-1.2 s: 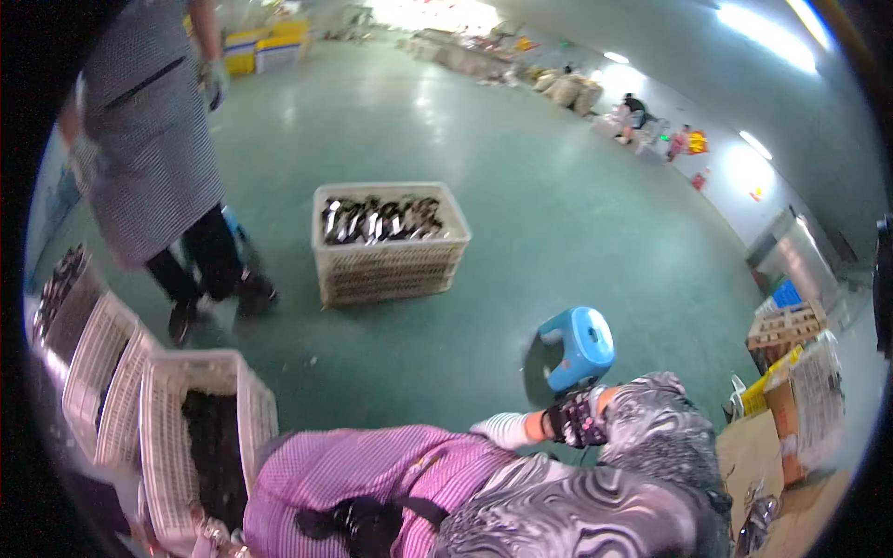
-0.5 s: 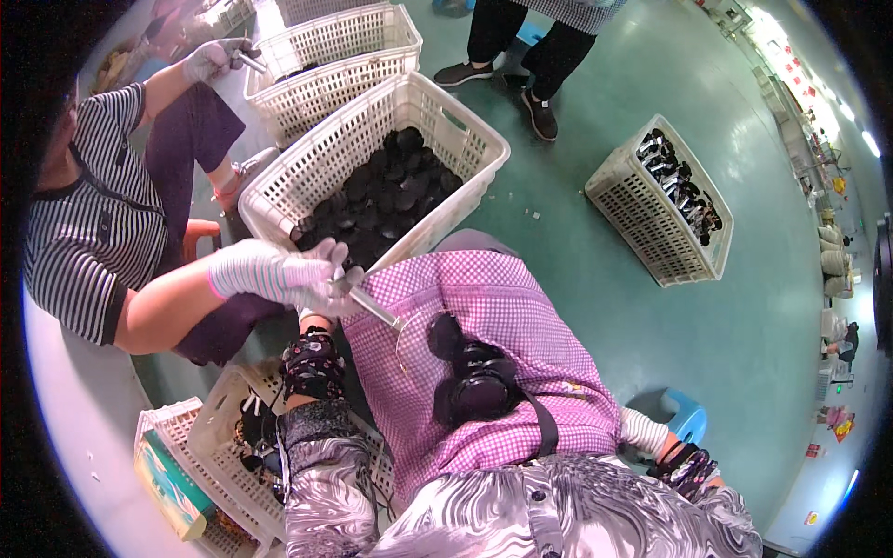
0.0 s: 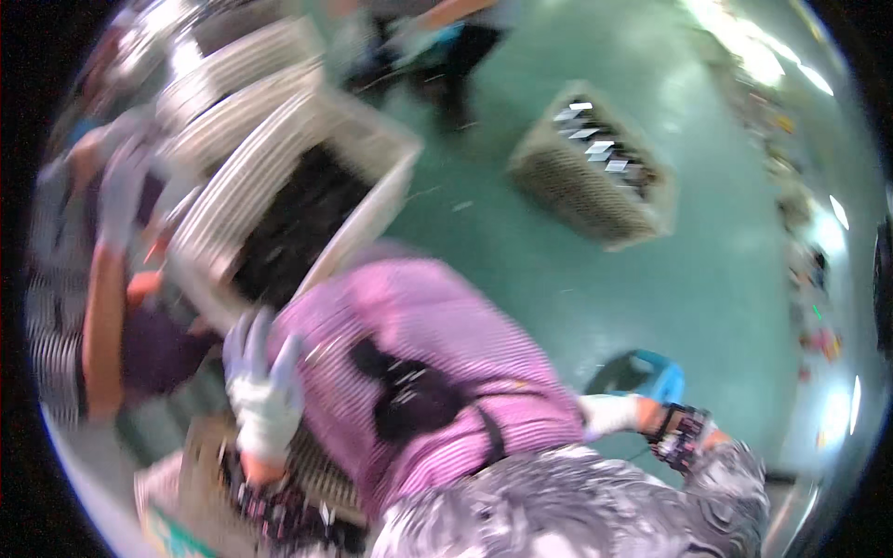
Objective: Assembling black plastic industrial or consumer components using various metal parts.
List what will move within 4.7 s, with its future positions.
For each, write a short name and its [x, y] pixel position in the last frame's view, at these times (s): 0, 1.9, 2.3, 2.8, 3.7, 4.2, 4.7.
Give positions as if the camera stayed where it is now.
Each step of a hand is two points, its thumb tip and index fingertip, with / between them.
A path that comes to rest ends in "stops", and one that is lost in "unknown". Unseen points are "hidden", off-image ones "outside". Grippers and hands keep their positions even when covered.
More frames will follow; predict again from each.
brass-colored metal bracket: hidden [494, 353] [481, 359] [450, 368] [427, 416] [404, 422] [387, 415]
round black plastic disc: [368, 357] [368, 357] [360, 369] [368, 390] [321, 392] [340, 392] [361, 400]
left hand: [286, 365]/[294, 330] [378, 449]/[358, 435] [367, 399]/[348, 369] [376, 387]/[358, 368] [263, 389]/[328, 333] [289, 385]/[347, 338] [306, 389]/[381, 348]
right hand: [578, 448]/[547, 399] [501, 386]/[484, 371] [488, 400]/[472, 387] [460, 407]/[440, 394] [461, 449]/[430, 444] [436, 431]/[428, 452] [400, 399]/[440, 446]

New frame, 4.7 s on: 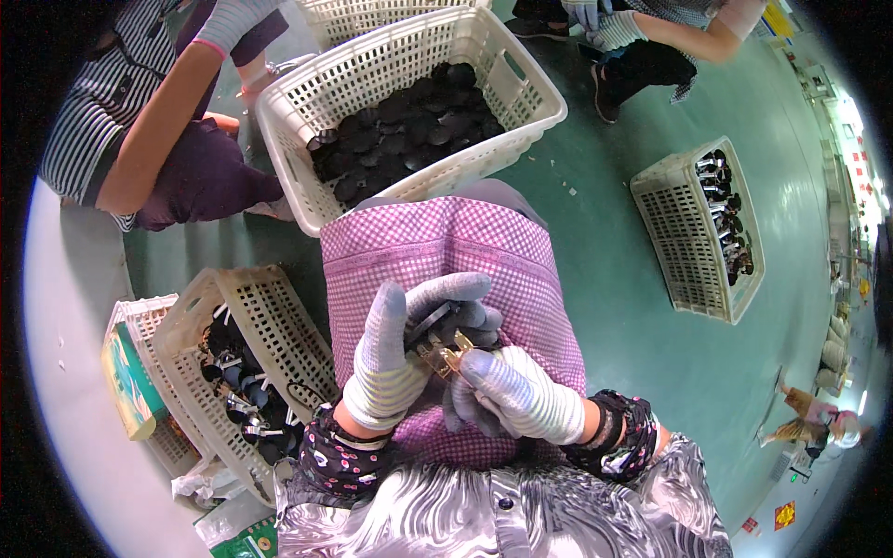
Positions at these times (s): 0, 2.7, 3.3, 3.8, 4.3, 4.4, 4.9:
left hand: [378, 282]/[480, 282] [221, 311]/[206, 294] [466, 164]/[455, 166] [474, 181]/[464, 179] stops
right hand: [479, 348]/[476, 415] [537, 288]/[524, 317] [528, 263]/[517, 301] [530, 257]/[517, 298] [532, 265]/[518, 303] stops

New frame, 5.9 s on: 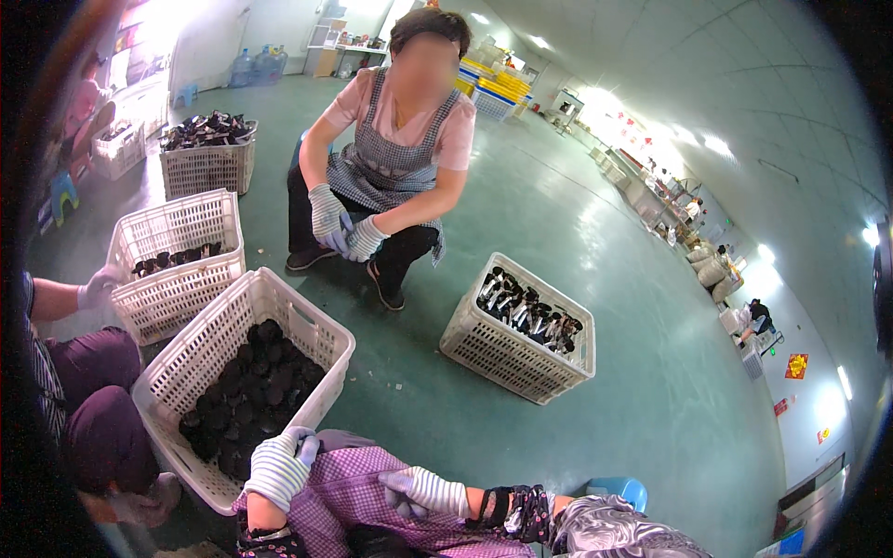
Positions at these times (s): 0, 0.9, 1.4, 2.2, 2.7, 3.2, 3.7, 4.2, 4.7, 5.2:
left hand: [318, 441]/[311, 438] [316, 440]/[310, 437] [316, 439]/[310, 438] [296, 434]/[294, 433] [300, 436]/[296, 433] stops

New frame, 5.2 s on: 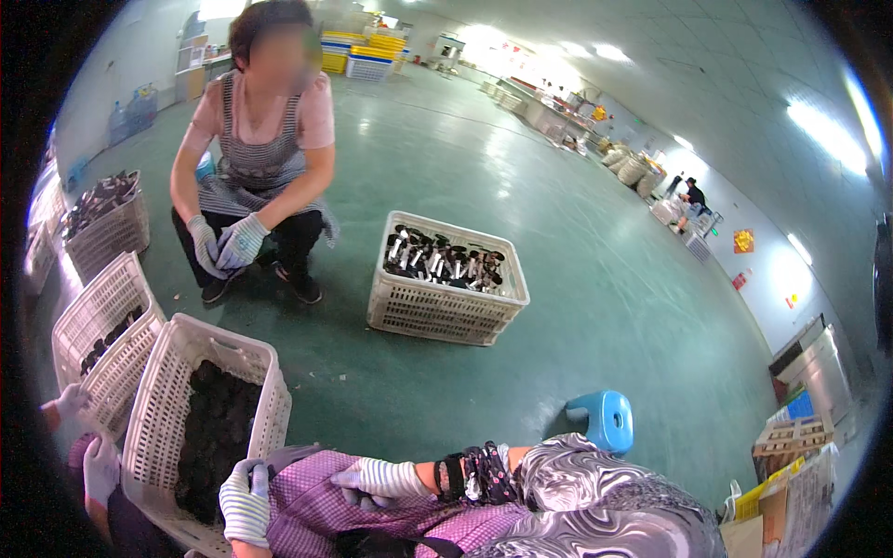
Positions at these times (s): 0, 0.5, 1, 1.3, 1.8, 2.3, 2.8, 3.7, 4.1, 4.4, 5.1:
left hand: [263, 468]/[261, 466] [256, 469]/[258, 469] [254, 463]/[256, 463] [256, 473]/[255, 471] [236, 463]/[240, 461] [241, 444]/[244, 443] [249, 431]/[248, 429] [276, 445]/[273, 439] [314, 422]/[317, 414] [408, 422]/[411, 405] outside
right hand: [336, 474]/[358, 498] [330, 474]/[351, 501] [328, 472]/[350, 498] [327, 477]/[349, 503] [322, 482]/[338, 504] [505, 492]/[502, 502] [496, 527]/[495, 532] [503, 483]/[502, 480] [550, 505]/[548, 503] [569, 522]/[569, 521] [525, 545]/[518, 545]

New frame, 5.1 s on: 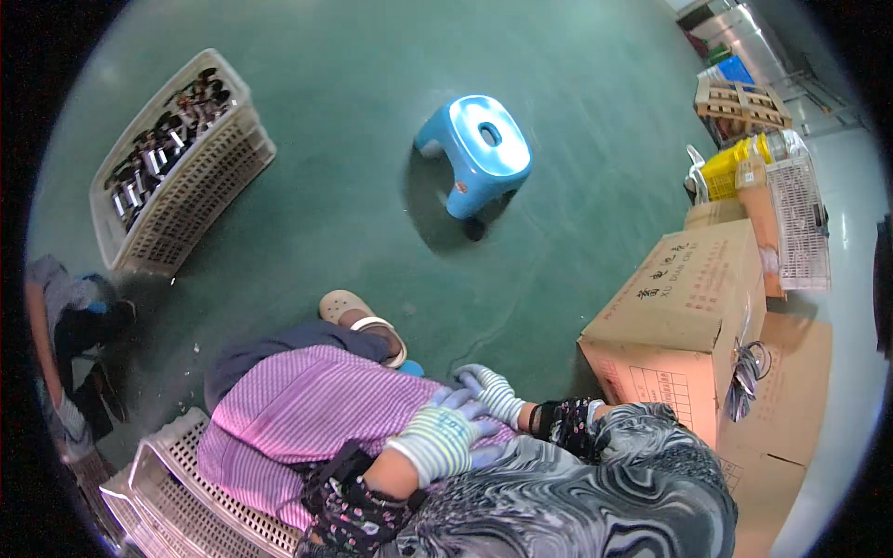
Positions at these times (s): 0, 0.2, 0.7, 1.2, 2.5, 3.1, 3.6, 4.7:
round black plastic disc: [474, 229] [474, 229] [474, 229] [462, 250] [437, 339] [415, 318] [399, 321] [377, 343]
left hand: [499, 450]/[497, 424] [490, 445]/[494, 427] [490, 431]/[501, 422] [505, 412]/[507, 407] [480, 446]/[467, 424] outside [268, 518]/[254, 513] [270, 509]/[258, 506]
right hand: [466, 376]/[462, 372] [479, 332]/[481, 323] [476, 239]/[489, 225] [460, 256]/[471, 246] [449, 328]/[452, 310] [426, 285]/[430, 262] [410, 286]/[413, 261] [399, 317]/[399, 306]

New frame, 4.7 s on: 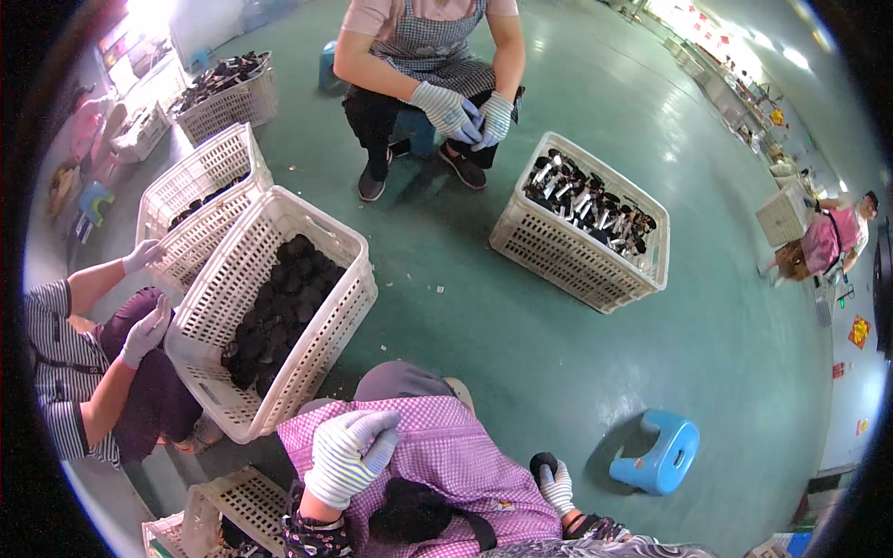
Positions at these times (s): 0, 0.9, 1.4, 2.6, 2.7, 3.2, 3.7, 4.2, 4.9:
left hand: [396, 433]/[397, 421] [404, 424]/[403, 413] [401, 428]/[402, 414] [408, 421]/[406, 406] [408, 421]/[406, 405] [413, 415]/[412, 402] [417, 414]/[415, 402] stops

